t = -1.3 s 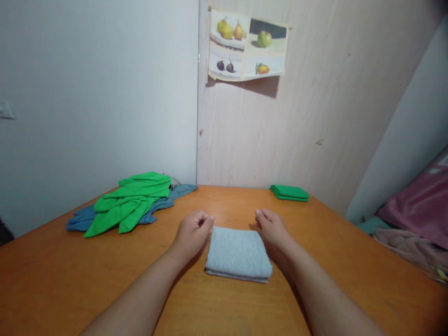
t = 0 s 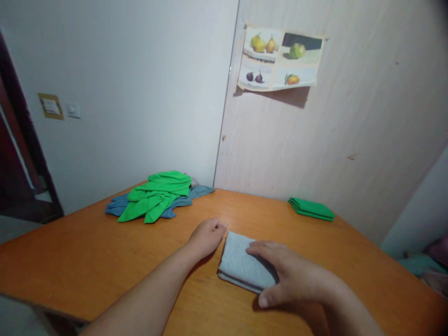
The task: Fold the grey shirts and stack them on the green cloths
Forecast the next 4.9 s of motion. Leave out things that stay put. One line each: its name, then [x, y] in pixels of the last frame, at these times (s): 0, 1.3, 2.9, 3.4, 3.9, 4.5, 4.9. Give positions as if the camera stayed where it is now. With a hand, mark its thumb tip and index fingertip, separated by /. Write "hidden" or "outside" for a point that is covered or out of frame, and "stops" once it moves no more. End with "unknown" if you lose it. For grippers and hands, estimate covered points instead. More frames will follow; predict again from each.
grey shirt: [248, 262] [259, 259] [254, 253] [262, 256] [252, 262] [248, 260] [250, 259]
left hand: [226, 226]/[220, 236] [230, 265]/[237, 249] [250, 265]/[243, 261] [206, 225]/[208, 224] [176, 228]/[174, 229] [206, 241]/[203, 227] [205, 242]/[200, 229]
right hand: [266, 307]/[251, 253] [282, 231]/[282, 227] [271, 232]/[275, 239] [315, 242]/[315, 245] [328, 268]/[333, 272] [299, 261]/[302, 250] [307, 264]/[307, 252]

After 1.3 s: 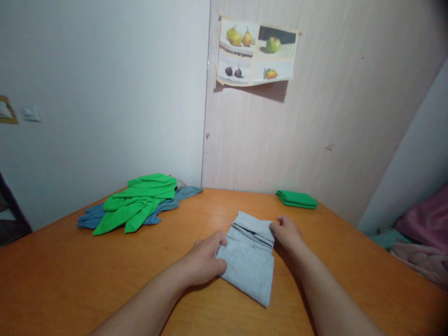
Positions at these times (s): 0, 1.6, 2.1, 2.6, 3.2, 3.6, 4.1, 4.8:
grey shirt: [249, 256] [243, 252] [251, 256] [242, 264] [238, 260] [241, 259] [243, 266] [246, 270]
left hand: [220, 266]/[226, 248] [239, 263]/[232, 260] [191, 229]/[193, 227] [159, 236]/[158, 236] [195, 244]/[191, 229] [193, 246]/[188, 232] [177, 272]/[181, 258] [162, 269]/[172, 263]
right hand: [270, 224]/[270, 220] [258, 227]/[263, 233] [300, 232]/[300, 234] [313, 254]/[317, 257] [287, 251]/[290, 240] [294, 253]/[294, 242] [323, 296]/[312, 269] [323, 277]/[316, 275]

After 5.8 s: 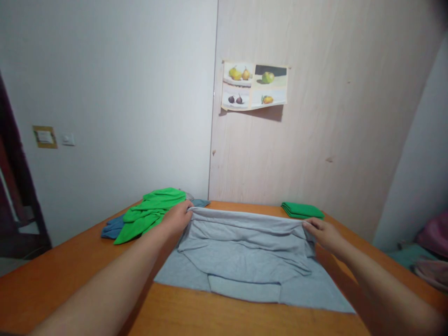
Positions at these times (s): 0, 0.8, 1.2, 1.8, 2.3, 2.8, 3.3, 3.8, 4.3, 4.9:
grey shirt: [249, 257] [247, 262] [247, 263] [247, 258] [248, 258] [245, 278] stops
left hand: [192, 212]/[194, 212] [198, 215]/[197, 214] [198, 217]/[196, 217] [204, 223]/[203, 223] [208, 260]/[202, 238] [203, 266]/[202, 253] [210, 262]/[207, 246] [232, 243]/[226, 246] [232, 243]/[228, 246] [237, 248]/[234, 248]
right hand: [303, 224]/[302, 227] [290, 224]/[293, 229] [292, 222]/[294, 229] [312, 234]/[313, 239] [317, 273]/[314, 267] [329, 272]/[327, 277] [303, 273]/[304, 261] [265, 246]/[263, 243] [250, 242]/[252, 248] [247, 246]/[245, 239]

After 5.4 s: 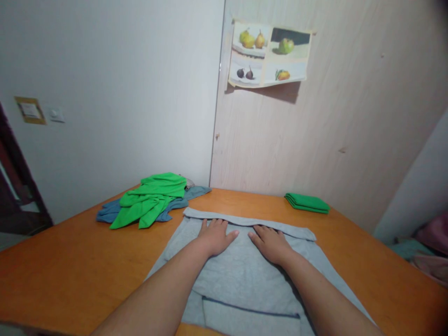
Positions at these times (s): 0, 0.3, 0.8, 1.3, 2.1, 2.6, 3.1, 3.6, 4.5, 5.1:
left hand: [238, 232]/[229, 226] [233, 229]/[223, 222] [225, 227]/[212, 222] [210, 221]/[199, 222] [222, 229]/[215, 216] [222, 229]/[215, 216] unknown
right hand: [251, 234]/[252, 229] [258, 230]/[261, 226] [266, 233]/[273, 233] [297, 224]/[298, 231] [289, 226]/[290, 229] [305, 218]/[306, 218] [302, 232]/[307, 238] [305, 229]/[308, 235] [274, 231]/[281, 221] [260, 235]/[268, 222]

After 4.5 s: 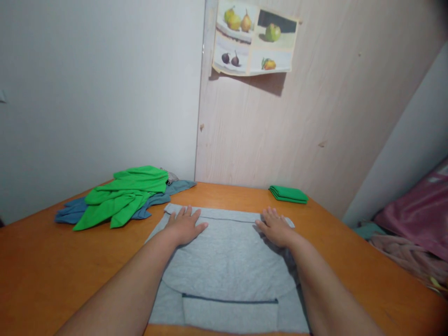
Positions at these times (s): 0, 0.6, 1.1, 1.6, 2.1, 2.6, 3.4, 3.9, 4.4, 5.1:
left hand: [207, 225]/[199, 211] [207, 225]/[199, 212] [210, 223]/[203, 212] [223, 228]/[220, 214] [223, 231]/[218, 220] [235, 224]/[230, 212] [201, 218]/[186, 209] [183, 209]/[176, 212] [175, 207]/[173, 203] [172, 208]/[173, 202]
right hand: [257, 223]/[264, 213] [244, 227]/[252, 214] [236, 227]/[243, 212] [231, 235]/[237, 219] unknown

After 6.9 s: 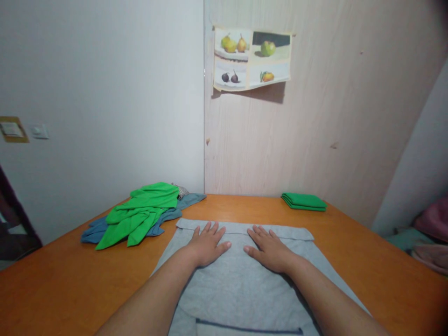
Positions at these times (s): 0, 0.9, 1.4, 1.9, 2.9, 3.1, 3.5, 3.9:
right hand: [245, 248]/[249, 231] [271, 236]/[281, 227] [281, 231]/[293, 230] [284, 233]/[295, 232] [283, 234]/[295, 229] [283, 233]/[295, 230] [283, 234]/[293, 231] [281, 235]/[290, 232]

